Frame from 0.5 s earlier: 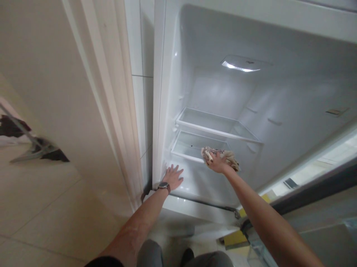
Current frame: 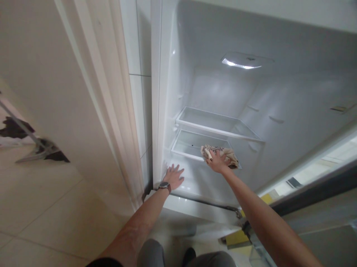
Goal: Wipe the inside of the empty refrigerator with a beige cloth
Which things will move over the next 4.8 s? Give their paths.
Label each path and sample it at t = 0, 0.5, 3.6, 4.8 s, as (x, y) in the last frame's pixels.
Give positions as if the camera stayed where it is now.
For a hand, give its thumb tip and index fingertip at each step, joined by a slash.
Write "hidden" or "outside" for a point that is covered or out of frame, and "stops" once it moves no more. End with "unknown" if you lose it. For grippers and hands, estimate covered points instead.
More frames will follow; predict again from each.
beige patterned cloth: (220, 156) hidden (188, 139) hidden

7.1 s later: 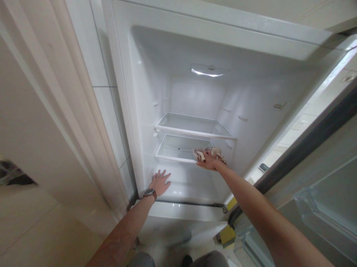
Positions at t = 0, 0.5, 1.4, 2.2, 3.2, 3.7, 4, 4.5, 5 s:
beige patterned cloth: (210, 155) (210, 155) (203, 142) (179, 130) (209, 126) (178, 120) (183, 125) (191, 132) (177, 131)
right hand: (196, 164)/(202, 153) (197, 163)/(202, 154) (202, 134)/(195, 133) (185, 123)/(174, 122) (217, 123)/(206, 118) (187, 115)/(177, 113) unknown

